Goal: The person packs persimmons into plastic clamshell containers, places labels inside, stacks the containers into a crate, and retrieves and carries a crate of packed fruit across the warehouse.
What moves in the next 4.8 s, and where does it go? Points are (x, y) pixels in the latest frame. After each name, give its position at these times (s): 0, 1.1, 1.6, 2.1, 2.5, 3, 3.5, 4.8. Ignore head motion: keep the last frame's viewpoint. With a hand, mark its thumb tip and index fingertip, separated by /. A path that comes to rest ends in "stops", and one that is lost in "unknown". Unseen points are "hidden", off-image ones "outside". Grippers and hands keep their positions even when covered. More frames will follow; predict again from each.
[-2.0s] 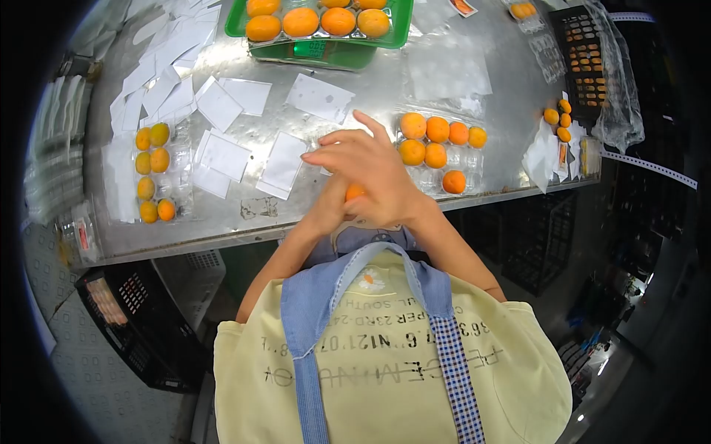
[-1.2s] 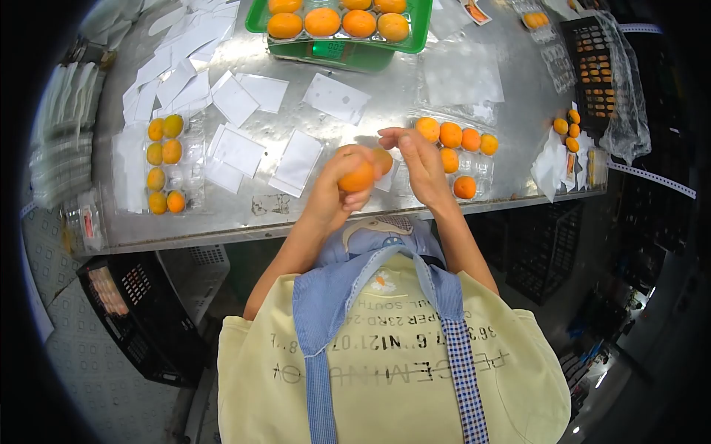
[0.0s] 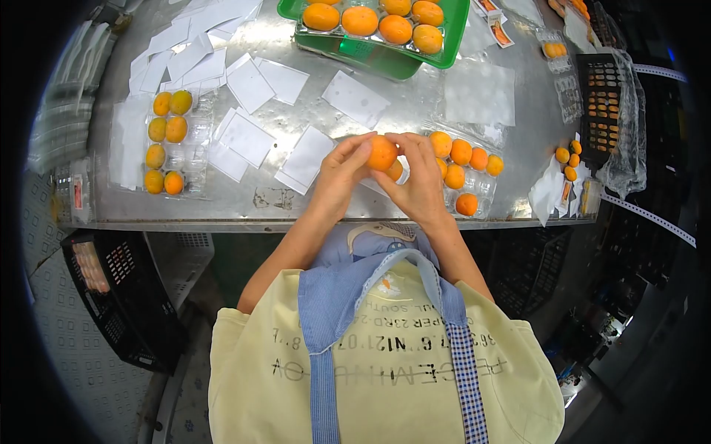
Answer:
deep orange persimmon: (380, 153) (379, 146) (372, 143) (382, 2) outside outside stops
left hand: (364, 142)/(377, 136) (365, 143)/(374, 129) (359, 137)/(367, 129) (325, 124)/(337, 112) (321, 125)/(326, 120) (319, 131)/(326, 126) (339, 152)/(338, 143) (371, 198)/(372, 188)
right hand: (380, 172)/(393, 138) (384, 167)/(392, 131) (380, 160)/(384, 126) (383, 19)/outside outside outside (513, 146)/(516, 137) (503, 175)/(505, 168)

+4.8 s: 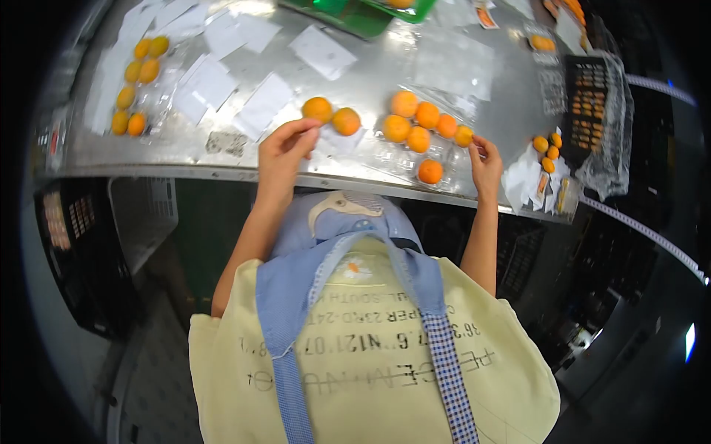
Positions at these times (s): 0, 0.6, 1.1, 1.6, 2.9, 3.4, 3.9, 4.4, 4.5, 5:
orange persimmon: (446, 125) (446, 125) (448, 126) (423, 144) (340, 133) (335, 115) (360, 74) outside outside outside
left hand: (315, 132)/(318, 124) (368, 137)/(369, 129) (376, 144)/(377, 137) (439, 150)/(434, 124) (330, 101)/(357, 127) (326, 95)/(331, 90) (262, 71)/(276, 69) (242, 88)/(249, 81) (240, 88)/(246, 80) (230, 92)/(237, 86)
right hand: (473, 145)/(475, 138) (465, 139)/(475, 124) (457, 136)/(466, 116) (430, 167)/(457, 131) (373, 96)/(360, 75) (339, 131)/(347, 93) (354, 78)/(358, 63) outside outside outside

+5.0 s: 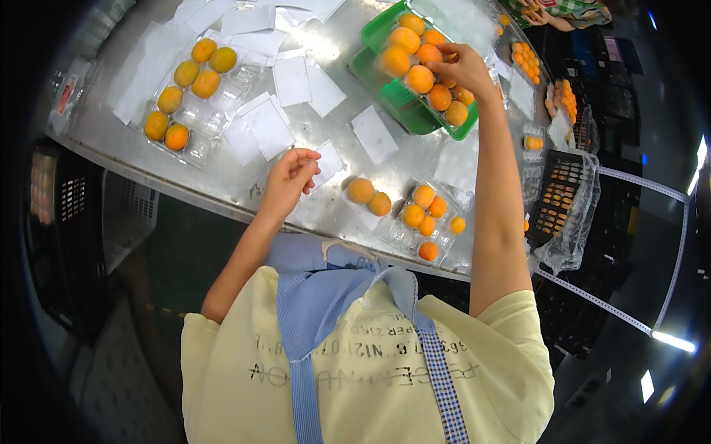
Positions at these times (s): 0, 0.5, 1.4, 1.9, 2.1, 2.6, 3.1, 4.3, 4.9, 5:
yellow-orange persimmon: (404, 41) (404, 41) (404, 41) (404, 41) (404, 39) (474, 55) (476, 220) (397, 191) stops
right hand: (430, 64)/(442, 48) (443, 60)/(450, 47) (445, 57)/(448, 49) (440, 44)/(444, 36) (416, 39)/(424, 32) (493, 61)/(478, 42) (491, 219)/(483, 207) (407, 199)/(421, 189) (457, 228)/(467, 225) (457, 228)/(468, 225)

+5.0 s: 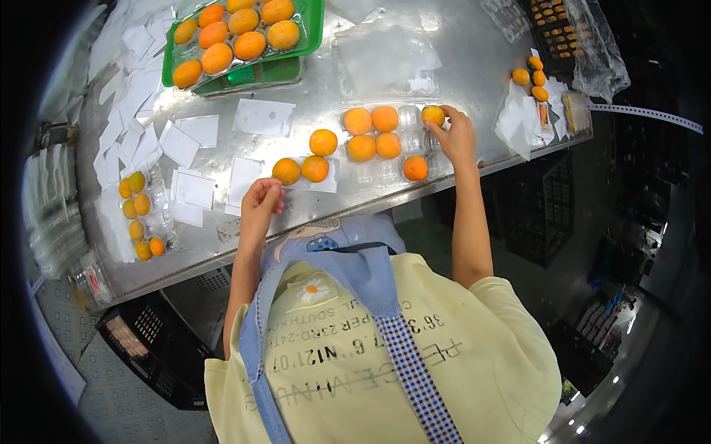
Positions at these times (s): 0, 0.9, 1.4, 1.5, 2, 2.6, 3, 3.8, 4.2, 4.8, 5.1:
small yellow persimmon: (433, 117) (345, 156) (274, 168) (271, 166) (188, 41) (180, 53) stops
clear clamshell container of persimmons: (231, 29) (231, 29) (231, 29) (231, 29) (231, 29) (231, 29) (231, 29) (231, 29) (258, 28) (235, 33) (233, 34)
white foam liner sheet: outside outside outside outside outside outside outside outside outside (234, 29) (234, 31)
left hand: (277, 185)/(280, 184) (331, 194)/(314, 144) (240, 173)/(275, 157) (236, 170)/(273, 158) (220, 168)/(231, 158) (208, 180)/(217, 171) (200, 196)/(209, 202) (191, 191)/(210, 190) (198, 178)/(213, 177) (162, 62)/(164, 63) (173, 56)/(180, 55)
right hand: (430, 123)/(444, 109) (352, 140)/(332, 144) (272, 201)/(258, 150) (270, 193)/(252, 151) (178, 60)/(183, 28) (167, 65)/(175, 39) (162, 26)/(178, 29) outside outside outside outside/(278, 1)

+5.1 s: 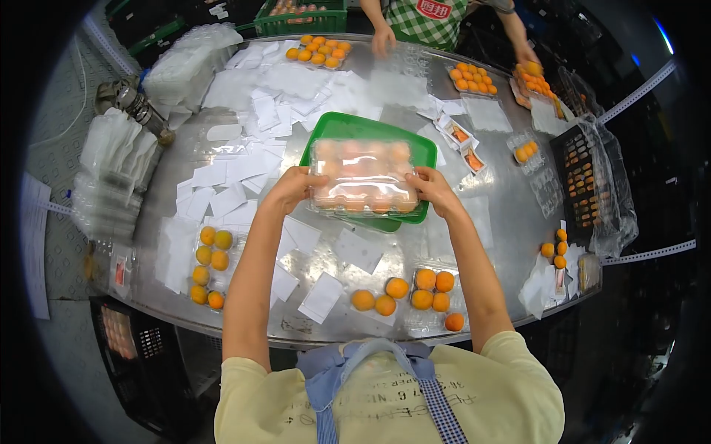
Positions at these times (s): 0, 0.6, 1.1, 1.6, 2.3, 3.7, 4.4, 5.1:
clear clamshell container of persimmons: (363, 176) (301, 301) (331, 300) (334, 311) (328, 313) (328, 309) (323, 314) (333, 306)
white foam liner sheet: (363, 173) (301, 303) (330, 301) (331, 296) (334, 254) (327, 238) (325, 271) (335, 303)
left hand: (326, 178)/(323, 173) (264, 326)/(252, 302) (299, 320)/(289, 297) (282, 316)/(287, 285) (259, 277)/(275, 238) (285, 243)/(282, 236) (290, 286)/(291, 271) (288, 337)/(301, 321)
right hand: (407, 173)/(407, 171) (345, 309)/(348, 286) (369, 305)/(374, 289) (405, 275)/(378, 280) (356, 253)/(360, 248) (369, 307)/(373, 292) (412, 293)/(411, 281) (380, 324)/(383, 327)

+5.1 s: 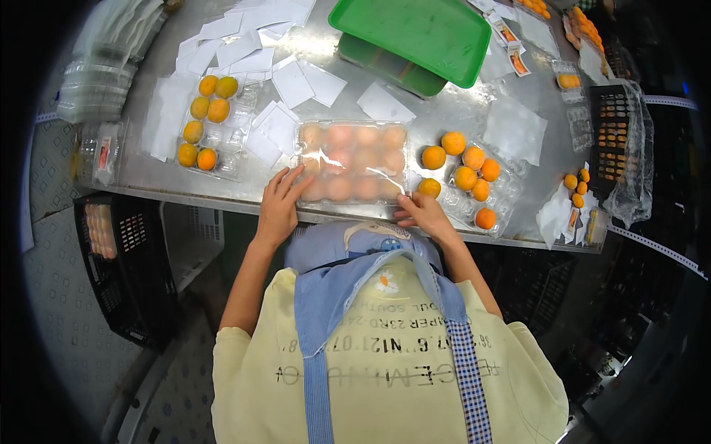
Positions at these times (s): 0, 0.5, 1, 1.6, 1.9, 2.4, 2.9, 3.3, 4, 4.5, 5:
clear clamshell container of persimmons: (352, 162) (328, 146) (340, 144) (343, 142) (336, 138) stops
white foam liner sheet: (352, 162) (328, 145) (335, 143) (338, 141) (333, 138) stops
left hand: (289, 198)/(310, 176) (317, 204)/(321, 211) (300, 178)/(305, 178) (306, 177)/(308, 176) (307, 180)/(309, 179) (308, 180)/(312, 179) (306, 179)/(310, 180) (307, 177)/(312, 179) (310, 177)/(313, 179) (312, 179)/(318, 183) (279, 156)/(280, 169)
right hand: (402, 197)/(401, 203) (381, 171)/(388, 168) (378, 174)/(387, 172) (375, 179)/(372, 180) (371, 173)/(365, 176) (387, 169)/(384, 169) (388, 171)/(383, 172) (387, 170)/(386, 167) (365, 173)/(359, 175) (365, 171)/(361, 174) (386, 142)/(387, 146)

